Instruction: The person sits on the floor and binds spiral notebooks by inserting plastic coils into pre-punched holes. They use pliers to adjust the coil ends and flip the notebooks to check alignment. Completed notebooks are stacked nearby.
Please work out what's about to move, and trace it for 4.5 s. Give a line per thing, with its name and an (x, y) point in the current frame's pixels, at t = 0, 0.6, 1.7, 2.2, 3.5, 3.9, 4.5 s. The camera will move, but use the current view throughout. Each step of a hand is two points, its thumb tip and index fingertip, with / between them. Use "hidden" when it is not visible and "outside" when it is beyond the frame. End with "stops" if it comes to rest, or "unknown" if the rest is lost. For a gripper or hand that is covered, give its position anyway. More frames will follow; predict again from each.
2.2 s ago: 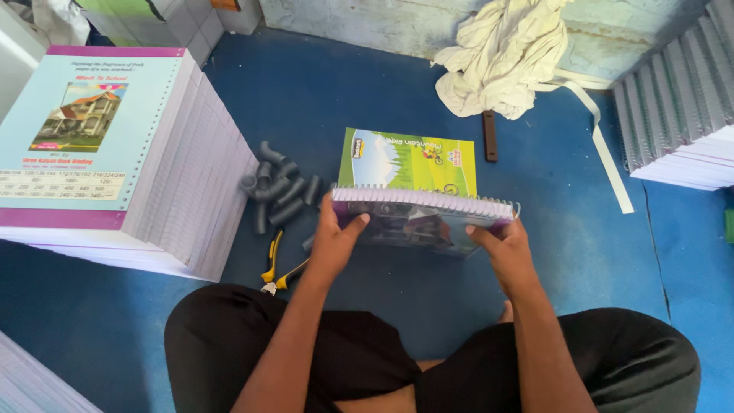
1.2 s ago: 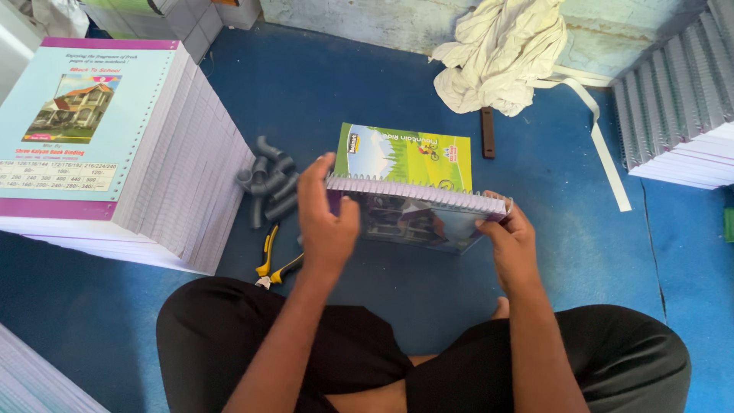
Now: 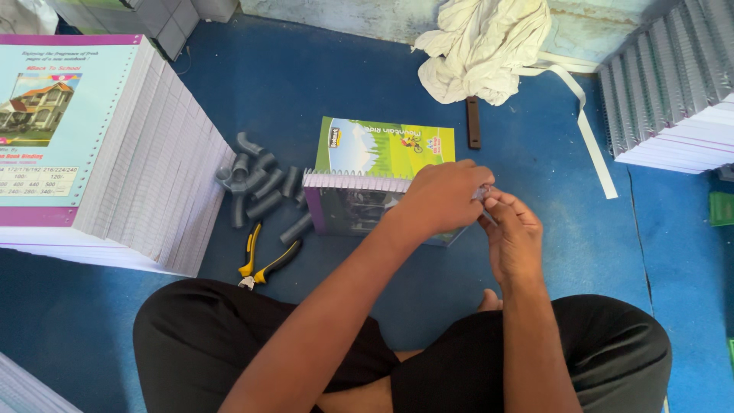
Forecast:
left hand: (479, 200)/(483, 188) (489, 201)/(484, 188) (483, 203)/(497, 181) (488, 193)/(491, 186) (481, 201)/(488, 189) (480, 199)/(483, 187) (475, 204)/(487, 167)
right hand: (491, 200)/(483, 194) (492, 200)/(483, 202) (498, 193)/(493, 196) (498, 193)/(491, 195) (501, 191)/(494, 189) (495, 188)/(492, 193) (491, 202)/(491, 169)

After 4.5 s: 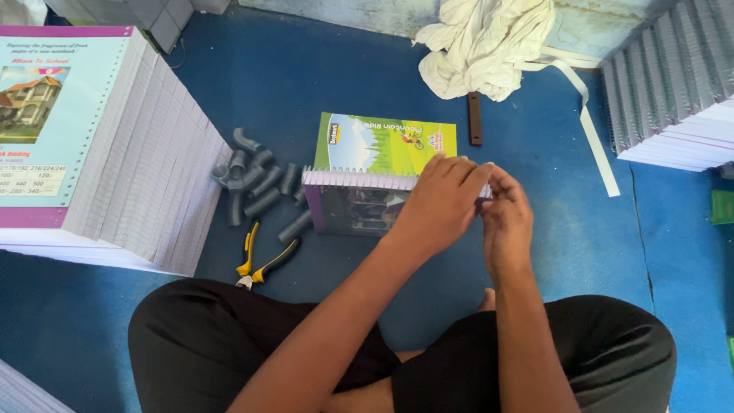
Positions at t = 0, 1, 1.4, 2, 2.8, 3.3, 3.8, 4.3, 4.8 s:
light blue spiral notebook with purple borders: (391, 205) (387, 214) (384, 217) (381, 218) (331, 236) (331, 236) (331, 236) (331, 236) (335, 224)
yellow and black cutting pliers: (258, 262) (271, 264) (248, 272) (255, 239) (293, 196) (354, 192) (355, 186) (370, 181) (341, 219)
left hand: (476, 204)/(489, 167) (281, 250)/(260, 220) (292, 252)/(272, 241) (248, 209)/(245, 208) (259, 156)/(280, 173) (297, 159)/(312, 183) (305, 174)/(315, 171) (321, 181)/(331, 185) (305, 193)/(303, 165)
right hand: (492, 202)/(493, 168) (472, 210)/(501, 170) (473, 199)/(510, 171) (483, 199)/(515, 174) (329, 246)/(348, 192) (341, 204)/(344, 168) (344, 202)/(338, 183) (362, 179)/(354, 184) (335, 227)/(332, 232)

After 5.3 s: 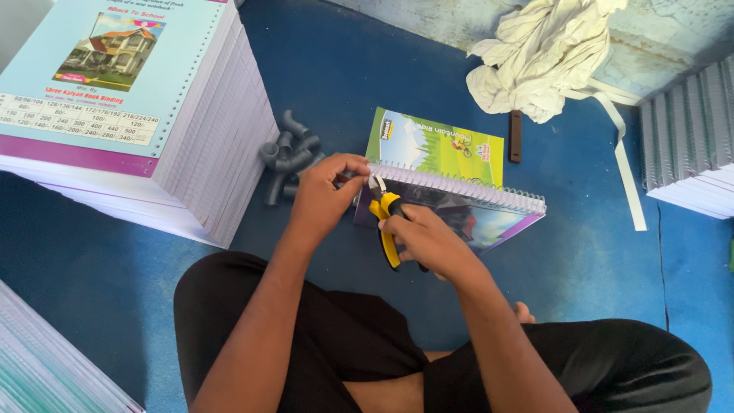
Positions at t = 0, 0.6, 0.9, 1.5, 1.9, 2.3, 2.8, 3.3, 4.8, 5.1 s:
light blue spiral notebook with purple borders: (448, 210) (448, 210) (448, 209) (449, 209) (449, 211) (450, 210) (450, 210) (450, 210) (434, 221) (429, 229)
yellow and black cutting pliers: (388, 215) (388, 211) (387, 208) (386, 199) (384, 200) (385, 200) (361, 213) (349, 217) (316, 212) (316, 212)
left hand: (364, 178)/(367, 169) (359, 177)/(361, 165) (360, 178)/(363, 164) (359, 180)/(363, 164) (360, 180)/(362, 167) (353, 174)/(352, 166) (321, 179)/(312, 172) (351, 200)/(344, 201) (388, 190)/(356, 181) (447, 183)/(404, 194)
right hand: (383, 221)/(385, 231) (383, 220)/(400, 231) (381, 215)/(391, 227) (373, 222)/(382, 217) (365, 211)/(377, 215) (366, 212)/(380, 215) (358, 234)/(368, 226) (340, 234)/(350, 218) (455, 223)/(462, 201) (449, 222)/(458, 201)

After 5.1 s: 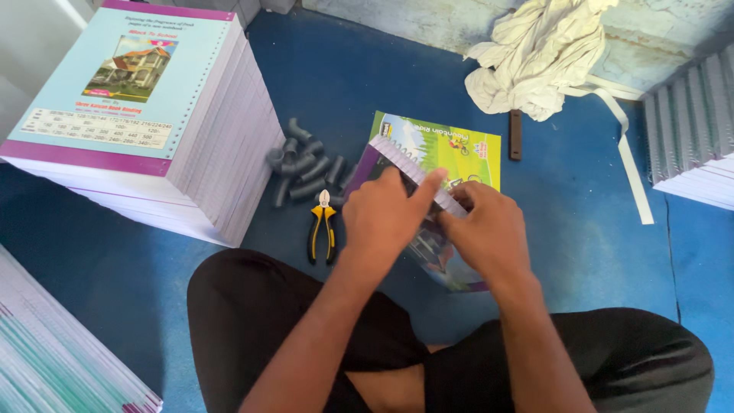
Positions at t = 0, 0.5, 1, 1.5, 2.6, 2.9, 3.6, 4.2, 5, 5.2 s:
light blue spiral notebook with purple borders: (427, 225) (431, 202) (420, 188) (414, 212) (430, 207) (430, 205) (428, 206) (430, 208) (420, 203) (420, 203)
left hand: (439, 179)/(401, 192) (463, 156)/(422, 141) (431, 173)/(426, 142) (433, 205)/(447, 184) (381, 190)/(372, 170) (381, 188)/(371, 171) (376, 195)/(369, 175) (363, 190)/(348, 147) (517, 205)/(534, 166) (523, 201)/(530, 171)
right hand: (443, 215)/(453, 196) (426, 187)/(450, 180) (471, 184)/(522, 124) (467, 210)/(475, 197) (480, 211)/(495, 196) (481, 208)/(495, 197) (476, 213)/(491, 196) (487, 212)/(504, 190) (523, 211)/(530, 186) (525, 202)/(519, 194)

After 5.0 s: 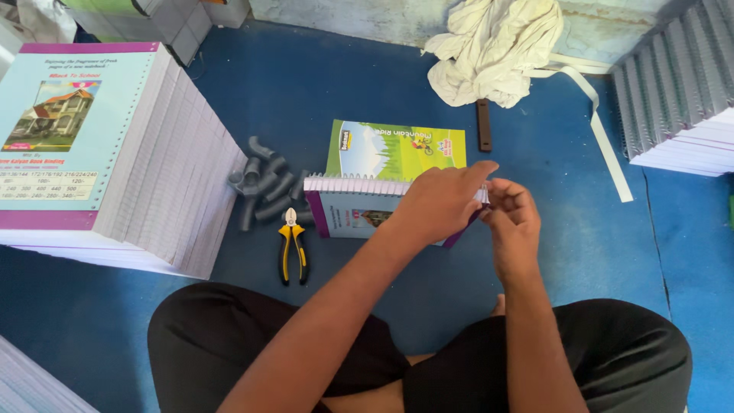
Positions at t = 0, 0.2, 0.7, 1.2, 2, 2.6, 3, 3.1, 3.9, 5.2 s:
light blue spiral notebook with purple borders: (387, 210) (387, 210) (388, 208) (389, 209) (392, 210) (390, 212) (390, 211) (388, 209) (388, 210) (403, 215)
left hand: (479, 205)/(490, 163) (483, 201)/(488, 168) (483, 199)/(480, 190) (483, 199)/(481, 187) (483, 191)/(485, 186) (480, 194)/(486, 186) (480, 190)/(485, 178) (478, 198)/(490, 175) (477, 203)/(484, 160) (343, 214)/(332, 179)
right hand: (489, 209)/(494, 182) (490, 199)/(484, 191) (493, 198)/(486, 192) (492, 195)/(486, 194) (495, 186)/(489, 190) (499, 183)/(491, 183) (496, 180)/(493, 183) (496, 180)/(492, 185) (485, 209)/(486, 170) (456, 223)/(473, 185)

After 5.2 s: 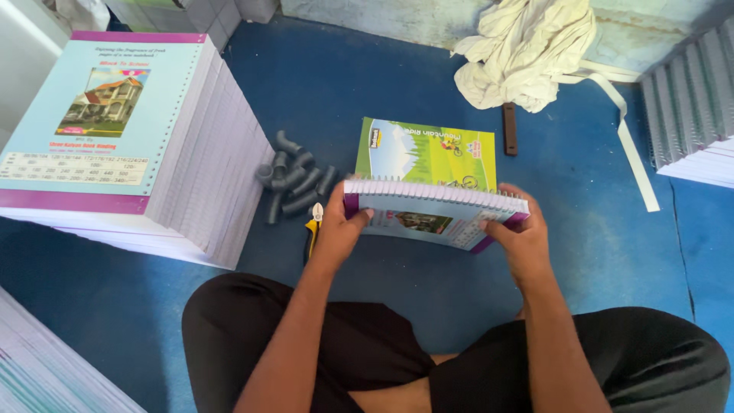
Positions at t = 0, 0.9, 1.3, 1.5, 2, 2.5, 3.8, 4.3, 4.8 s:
light blue spiral notebook with purple borders: (430, 215) (431, 214) (431, 214) (430, 215) (433, 215) (451, 204) (447, 206) (450, 203) (448, 187)
left hand: (371, 211)/(361, 176) (372, 208)/(368, 187) (371, 211)/(369, 186) (371, 212)/(368, 189) (387, 222)/(376, 195) (395, 213)/(392, 189) (398, 208)/(392, 186) (454, 174)/(436, 149) (466, 139)/(442, 114)
right hand: (483, 224)/(501, 187) (484, 225)/(504, 193) (472, 209)/(508, 158) (429, 224)/(429, 171) (456, 214)/(458, 183) (503, 214)/(505, 182) (477, 217)/(480, 192) (482, 190)/(500, 165) (474, 186)/(466, 153)

